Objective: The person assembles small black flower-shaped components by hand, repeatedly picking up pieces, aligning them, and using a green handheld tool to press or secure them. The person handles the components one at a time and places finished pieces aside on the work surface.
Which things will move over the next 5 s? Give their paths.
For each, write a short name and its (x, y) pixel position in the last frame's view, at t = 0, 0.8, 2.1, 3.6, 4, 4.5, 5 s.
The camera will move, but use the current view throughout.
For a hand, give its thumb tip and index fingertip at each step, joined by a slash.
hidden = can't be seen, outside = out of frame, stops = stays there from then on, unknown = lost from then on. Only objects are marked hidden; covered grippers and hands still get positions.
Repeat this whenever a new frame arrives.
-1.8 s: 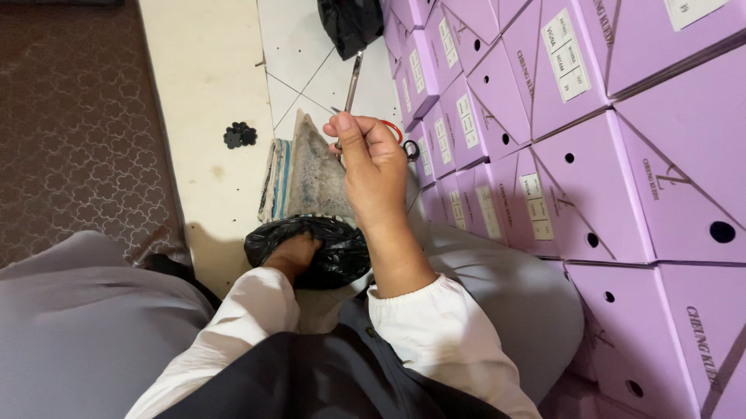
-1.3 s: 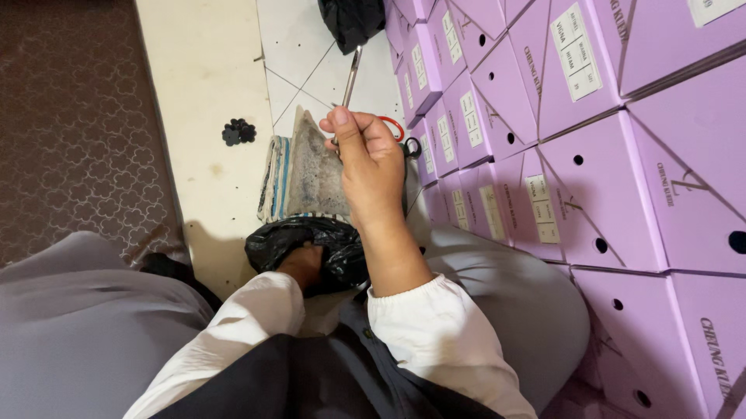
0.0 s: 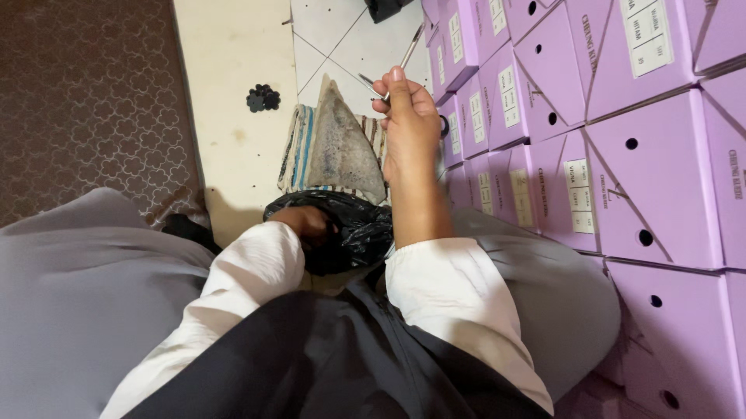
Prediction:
metal hole punch rod: (404, 62) (384, 107) (344, 130) (348, 130) (345, 135) stops
black flower-shaped piece: hidden (321, 195) (330, 128) (329, 134) stops
left hand: (331, 232)/(332, 234) (333, 179)/(344, 189) (329, 122)/(333, 135) (325, 138)/(314, 139) (328, 141)/(312, 142) (330, 142)/(311, 143) (312, 139)/(306, 140)
right hand: (397, 74)/(385, 83) (377, 110)/(377, 106) (338, 130)/(342, 121) (349, 125)/(346, 122) (340, 132)/(343, 125) (339, 139)/(340, 132) (340, 140)/(341, 135)

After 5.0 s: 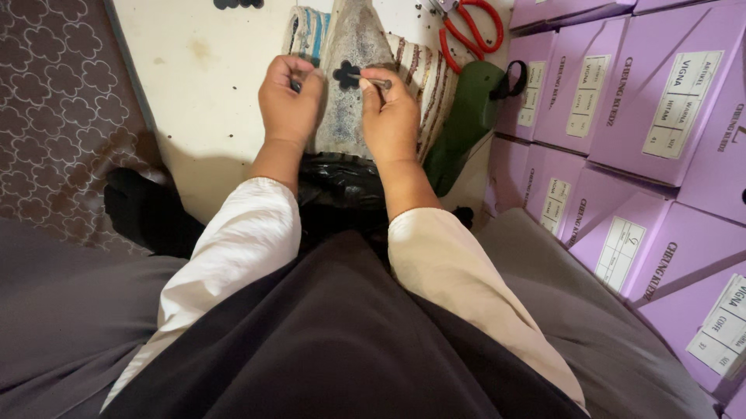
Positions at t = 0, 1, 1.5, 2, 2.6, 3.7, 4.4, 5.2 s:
metal hole punch rod: (369, 80) (370, 80) (371, 78) (357, 86) (361, 67) (360, 62) (357, 64) hidden
green shoe last with black strap: (465, 121) (465, 121) (465, 121) (465, 121) (475, 106) (405, 4) outside (363, 55)
left hand: (319, 71)/(309, 71) (338, 85)/(330, 51) (343, 89)/(338, 58) (350, 81)/(354, 56) (359, 72)/(359, 64) (355, 67)/(362, 57) (353, 69)/(360, 59) (347, 64)/(353, 60)
right hand: (362, 83)/(365, 74) (362, 82)/(365, 74) (361, 81)/(365, 73) (349, 84)/(353, 74) (450, 116)/(503, 125) (380, 88)/(437, 26) (385, 81)/(444, 30) (359, 119)/(402, 49)

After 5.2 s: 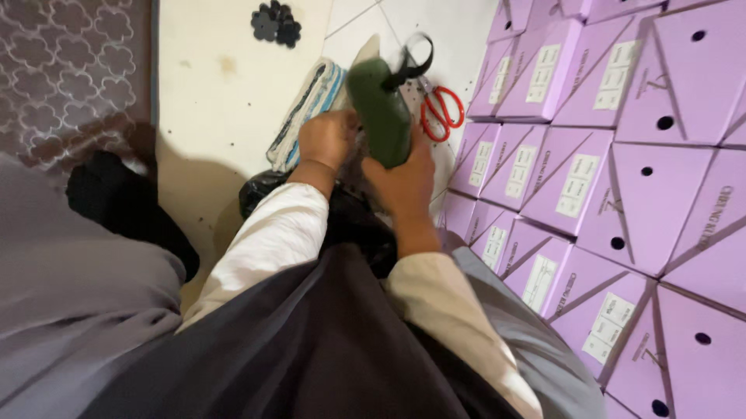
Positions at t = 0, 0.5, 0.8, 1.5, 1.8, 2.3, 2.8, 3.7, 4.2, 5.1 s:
metal hole punch rod: hidden hidden (363, 120) (359, 119) (360, 117) (366, 121) (372, 125) (382, 137) (377, 136) (476, 156)
green shoe last with black strap: (381, 113) (388, 119) (432, 94) (438, 177) (434, 178) (442, 270) stops
black flower-shaped piece: hidden hidden hidden hidden hidden hidden hidden (357, 125) (358, 125) (466, 112)
left hand: (356, 115)/(359, 113) (356, 118)/(361, 116) (362, 118)/(365, 116) (362, 125)/(364, 117) (362, 126)/(364, 118) (359, 129)/(363, 123) (363, 121)/(362, 105) (355, 128)/(353, 113) (350, 118)/(349, 119) (459, 112)/(462, 105)
right hand: (368, 158)/(411, 116) (371, 161)/(411, 124) (383, 143)/(434, 113) (413, 175)/(445, 175) (426, 172)/(471, 177) (357, 133)/(358, 119) (385, 135)/(381, 128) (391, 133)/(387, 124) (379, 131)/(376, 121) (473, 162)/(477, 151)

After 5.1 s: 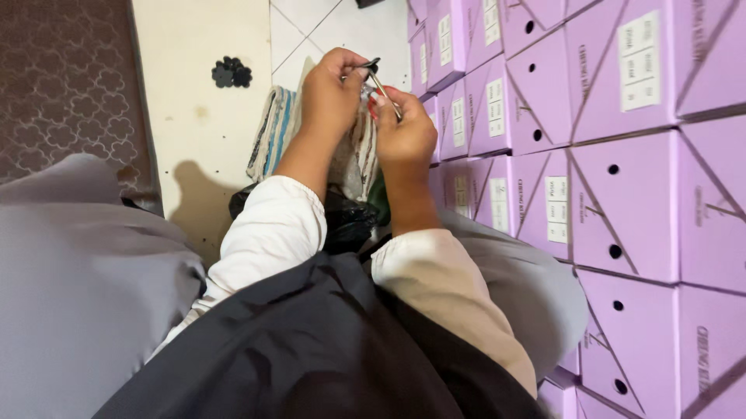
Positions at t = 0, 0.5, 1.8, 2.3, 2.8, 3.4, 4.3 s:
metal hole punch rod: (385, 94) (414, 81) (435, 55) (401, 58) (406, 69) (393, 71) (343, 130)
black flower-shaped piece: (368, 66) (408, 55) (399, 22) (390, 21) (389, 29) (386, 46) (330, 125)
left hand: (363, 69)/(363, 62) (396, 56)/(400, 49) (386, 19)/(390, 24) (377, 18)/(380, 26) (382, 36)/(382, 29) (378, 47)/(383, 39) (331, 120)/(330, 118)
right hand: (382, 98)/(386, 91) (424, 89)/(410, 96) (439, 66)/(419, 70) (403, 69)/(401, 71) (404, 71)/(405, 70) (400, 73)/(392, 78) (343, 124)/(336, 124)

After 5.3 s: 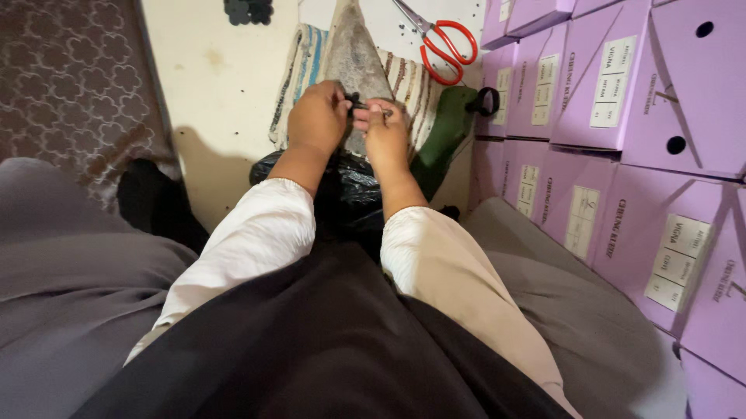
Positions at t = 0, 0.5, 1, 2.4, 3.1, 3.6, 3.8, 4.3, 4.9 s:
metal hole punch rod: (371, 108) (372, 108) (372, 110) (353, 88) (371, 81) (374, 63) (362, 63) (361, 65) (369, 90)
black flower-shaped piece: (353, 102) (350, 103) (350, 103) (335, 87) (340, 69) (333, 45) (333, 46) (339, 51) (351, 84)
left hand: (350, 100)/(344, 97) (347, 247)/(345, 239) (330, 100)/(327, 97) (327, 94)/(312, 76) (329, 75)/(321, 72) (330, 54)/(323, 36) (330, 57)/(331, 48) (333, 60)/(334, 52) (343, 86)/(346, 82)
right hand: (373, 95)/(366, 93) (375, 92)/(368, 90) (368, 97)/(369, 95) (347, 89)/(348, 82) (373, 72)/(372, 70) (373, 63)/(376, 54) (361, 67)/(363, 58) (357, 69)/(360, 58) (365, 82)/(367, 85)

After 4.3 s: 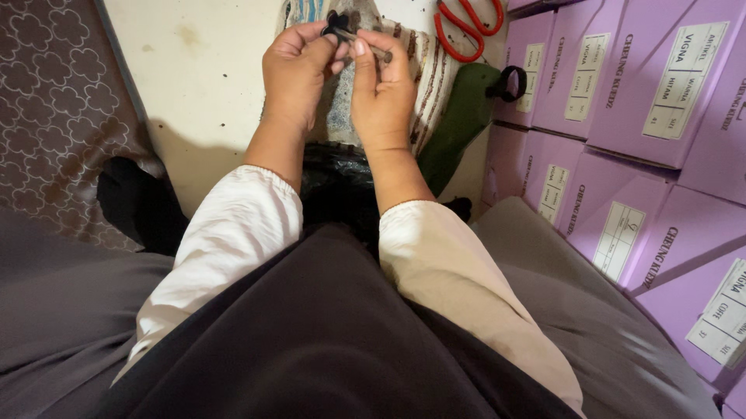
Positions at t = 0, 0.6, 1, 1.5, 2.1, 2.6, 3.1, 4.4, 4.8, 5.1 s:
metal hole punch rod: (362, 44) (373, 71) (376, 77) (365, 74) (354, 73) (349, 62) (348, 59) (348, 58) (349, 59) hidden
green shoe last with black strap: (460, 121) (460, 121) (460, 121) (460, 121) (460, 121) (460, 121) (470, 98) outside outside (342, 43)
black flower-shaped piece: (336, 26) (351, 63) (354, 74) (343, 68) hidden hidden hidden hidden hidden hidden
left hand: (329, 37)/(330, 26) (342, 65)/(346, 59) (343, 76)/(345, 69) (336, 73)/(334, 67) (347, 74)/(350, 46) (353, 66)/(347, 54) (354, 65)/(351, 54) (345, 57)/(352, 47) (350, 60)/(350, 53) (350, 57)/(348, 57)
right hand: (358, 50)/(361, 36) (367, 63)/(370, 65) (373, 67)/(376, 71) (357, 68)/(361, 66) (343, 73)/(348, 66) (435, 79)/(496, 74) (429, 116)/(482, 106) (357, 75)/(417, 21) (359, 81)/(425, 6) (350, 102)/(390, 36)

